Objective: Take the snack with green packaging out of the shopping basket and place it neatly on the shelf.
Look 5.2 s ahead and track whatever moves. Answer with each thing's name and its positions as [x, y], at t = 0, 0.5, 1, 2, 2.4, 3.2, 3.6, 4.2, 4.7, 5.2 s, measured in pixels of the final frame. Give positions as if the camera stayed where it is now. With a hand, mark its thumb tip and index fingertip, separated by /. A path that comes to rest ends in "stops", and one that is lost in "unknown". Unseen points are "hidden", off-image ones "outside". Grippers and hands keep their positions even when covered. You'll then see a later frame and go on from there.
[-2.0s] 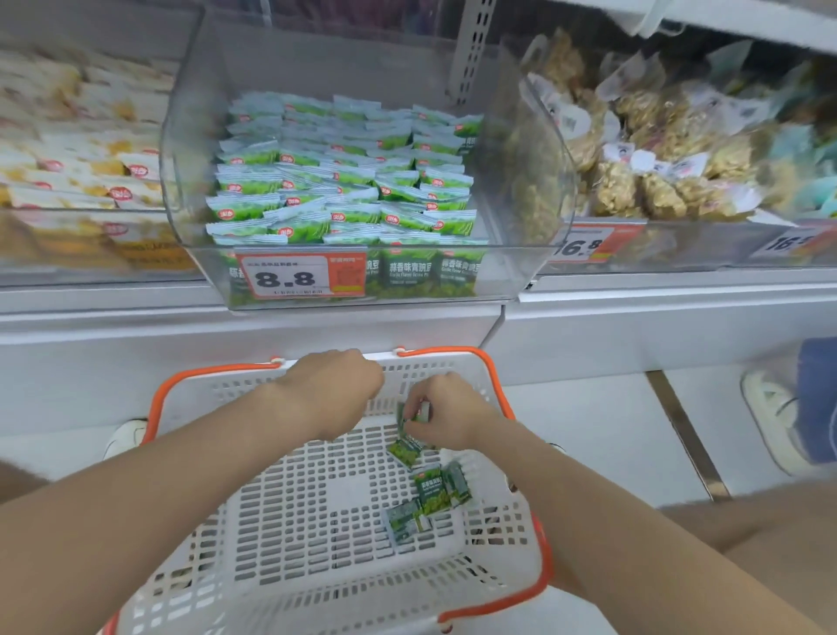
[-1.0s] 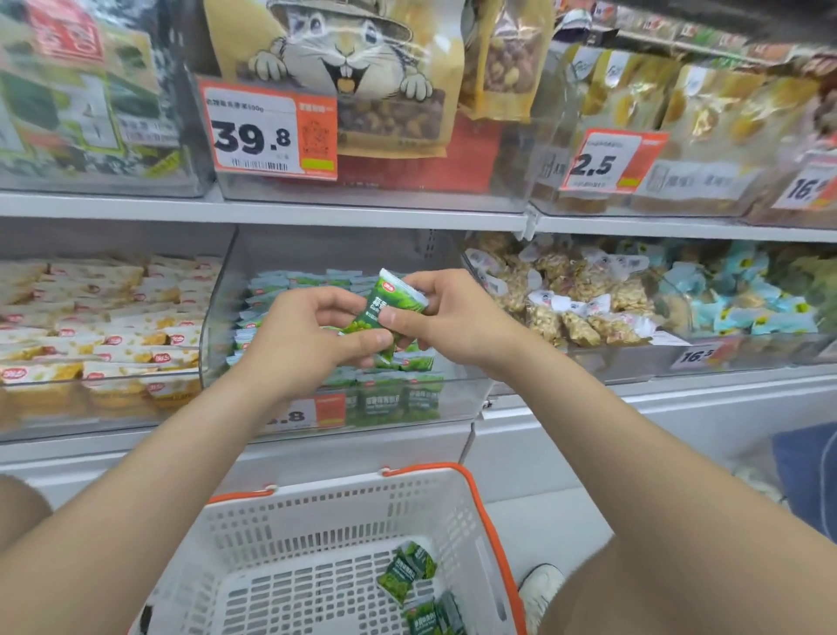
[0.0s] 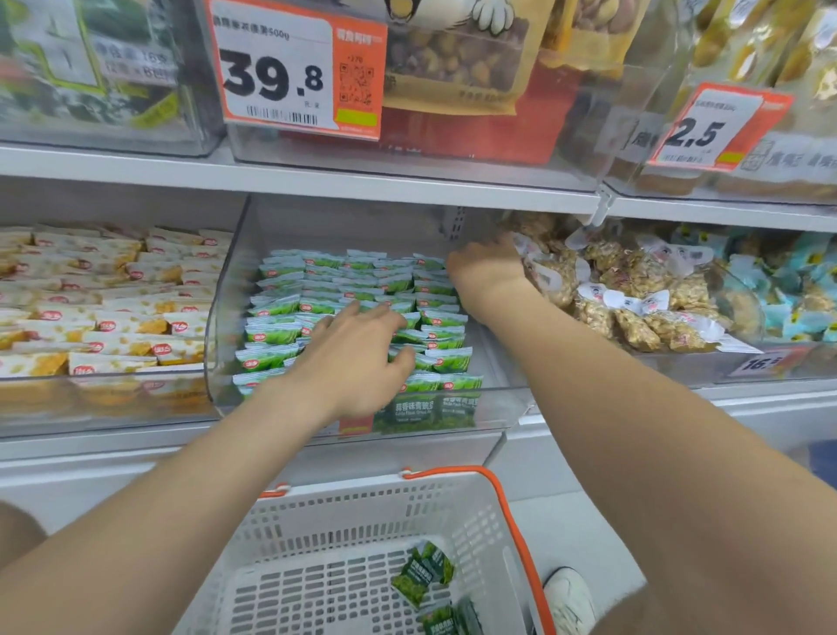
green pea snack packet: [468, 618] [468, 618] [468, 618] hidden hidden [390, 436] [402, 374] hidden hidden [459, 275]
left hand: [412, 346]/[404, 320] [408, 349]/[403, 326] [414, 354]/[420, 350] [374, 556]/[371, 560] [375, 555]/[373, 562] [389, 489]/[390, 465] [396, 420]/[373, 390] [383, 351]/[369, 345] [382, 357]/[370, 345] [377, 354]/[369, 353]
right hand: [481, 284]/[463, 273] [471, 254]/[451, 243] [483, 312]/[462, 299] outside/[466, 625] outside/[456, 628] [395, 465]/[398, 428] [411, 395]/[406, 380] [490, 295]/[472, 288] [475, 272]/[455, 253] [479, 286]/[471, 270]

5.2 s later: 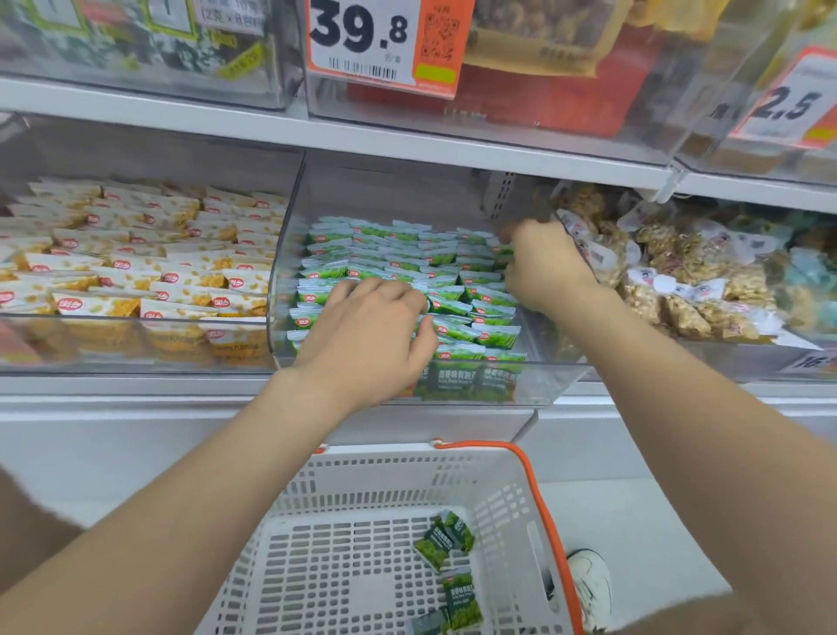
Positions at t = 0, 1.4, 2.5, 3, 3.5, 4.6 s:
green pea snack packet: [458, 532] hidden [443, 343] [451, 325] [535, 264] hidden
left hand: [427, 320]/[415, 320] [378, 510]/[368, 526] [437, 364]/[431, 353] [437, 292]/[435, 286] [441, 326]/[422, 311] [436, 329]/[425, 319]
right hand: [526, 263]/[518, 246] [450, 532]/[444, 520] [458, 329]/[467, 328] [448, 331]/[452, 303] [541, 281]/[527, 250] [533, 267]/[514, 256]

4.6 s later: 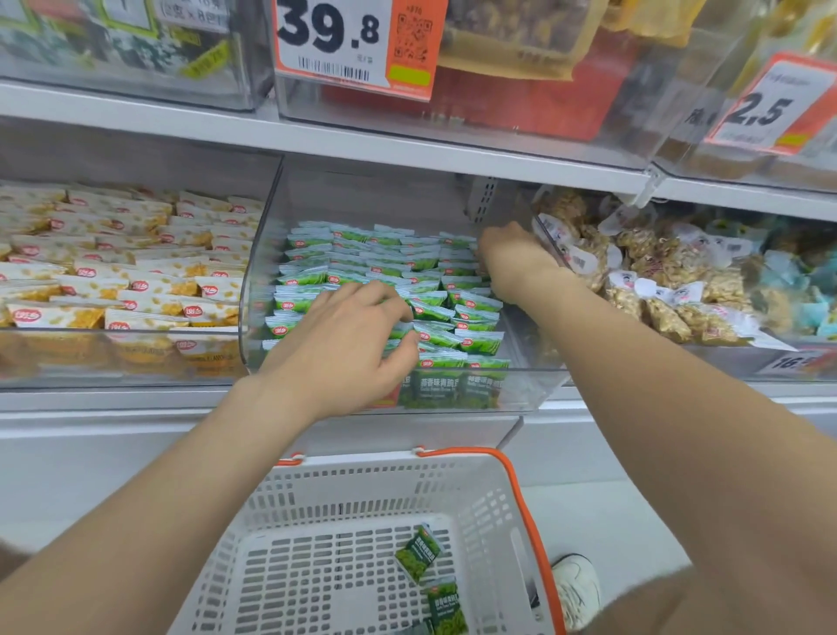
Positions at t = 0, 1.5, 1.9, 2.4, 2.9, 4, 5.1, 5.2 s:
green pea snack packet: [445, 609] [445, 609] [444, 625] [421, 535] [446, 443] hidden [499, 285] [499, 285]
left hand: [416, 336]/[407, 326] [361, 533]/[368, 542] [361, 529]/[371, 538] [388, 532]/[397, 484] [430, 468]/[402, 471] [403, 335]/[402, 321] [431, 450]/[434, 450] [423, 492]/[417, 494]
right hand: [515, 271]/[497, 261] [455, 591]/[445, 578] [460, 600]/[440, 591] [425, 527]/[440, 528] [436, 439]/[435, 408] [525, 272]/[504, 250] [504, 429]/[492, 422] [481, 480]/[472, 474]

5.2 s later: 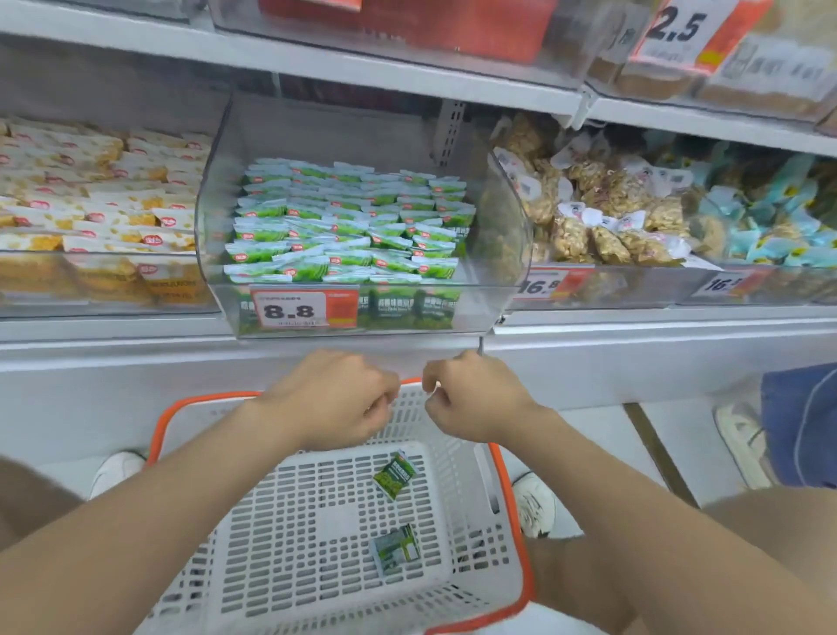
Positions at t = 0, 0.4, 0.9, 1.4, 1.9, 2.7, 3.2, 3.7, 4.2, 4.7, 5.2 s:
green pea snack packet: [395, 549] [395, 549] [376, 499] [354, 440] [367, 355] [459, 205] hidden hidden hidden hidden [457, 237]
left hand: [382, 398]/[379, 403] [361, 444]/[356, 457] [345, 442]/[341, 458] [320, 411]/[341, 414] [351, 343]/[345, 351] [369, 224]/[380, 230] [381, 250]/[377, 243] [376, 251]/[373, 251] [374, 250]/[375, 248] [378, 250]/[378, 243] [410, 365]/[392, 374]
right hand: [437, 391]/[430, 388] [431, 500]/[419, 503] [402, 560]/[363, 544] [357, 417]/[355, 432] [356, 370]/[350, 327] [456, 208]/[455, 163] [472, 216]/[461, 208] [477, 223]/[456, 215] [471, 216]/[452, 199] [485, 220]/[467, 216] [450, 357]/[446, 354]

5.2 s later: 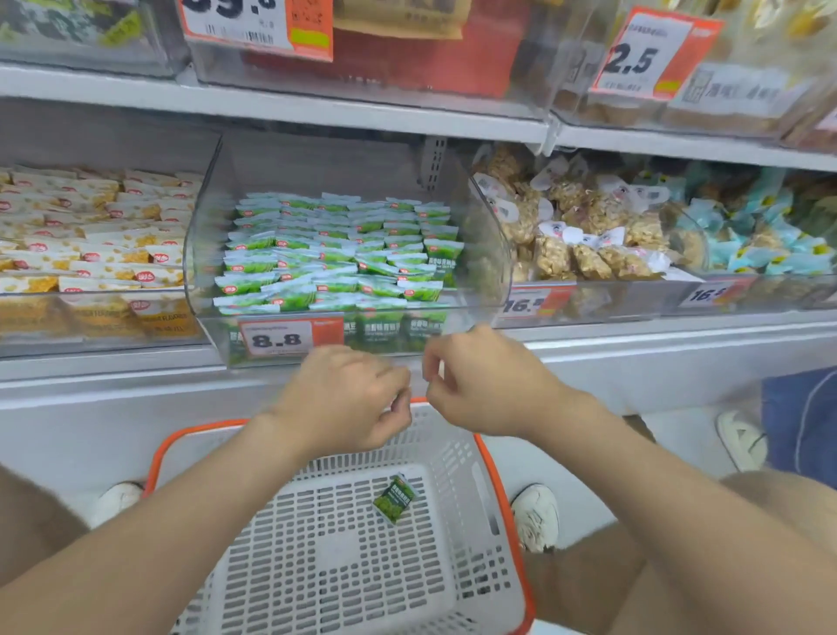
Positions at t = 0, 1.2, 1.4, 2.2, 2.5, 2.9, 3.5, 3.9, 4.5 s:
green pea snack packet: [395, 498] [407, 493] [413, 467] [419, 375] [478, 231] hidden hidden hidden hidden
left hand: [396, 389]/[379, 398] [403, 516]/[402, 503] [431, 480]/[422, 461] [420, 410]/[426, 347] [376, 274]/[368, 279] [365, 280]/[362, 266] [354, 277]/[347, 291] [380, 313]/[366, 327] [326, 273]/[327, 231]
right hand: [434, 378]/[431, 376] [455, 481]/[447, 482] [453, 450]/[438, 446] [412, 380]/[410, 345] [475, 234]/[488, 225] [455, 240]/[445, 230] [456, 245]/[432, 229] [420, 314]/[414, 266] [360, 295]/[370, 224]

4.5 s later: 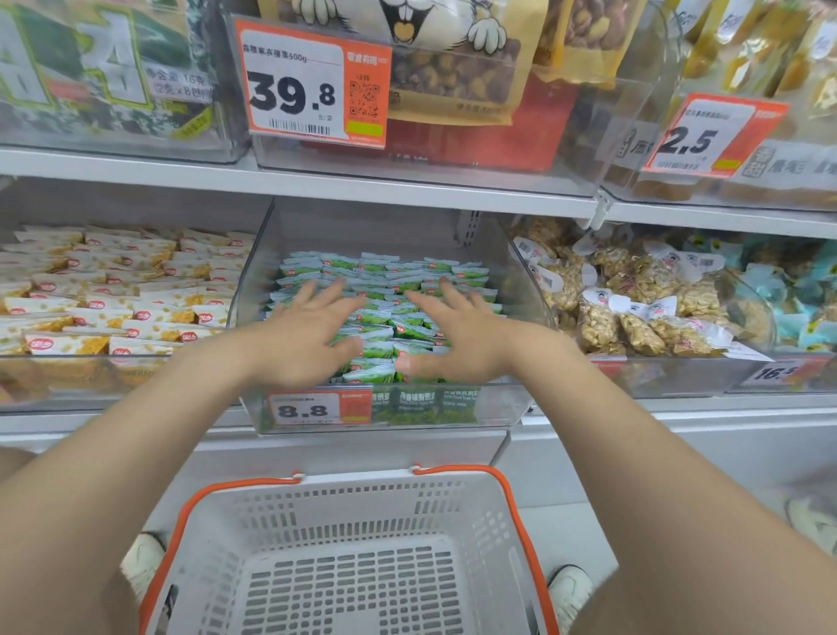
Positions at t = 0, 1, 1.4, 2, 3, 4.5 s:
left hand: [363, 341]/[367, 296] [361, 386]/[370, 292] [352, 375]/[368, 287] [308, 381]/[346, 313] [315, 383]/[320, 382] [386, 328]/[366, 288]
right hand: [397, 366]/[409, 291] [388, 323]/[412, 275] [390, 324]/[413, 285] [386, 380]/[394, 293] [372, 386]/[367, 331] [377, 342]/[382, 292]

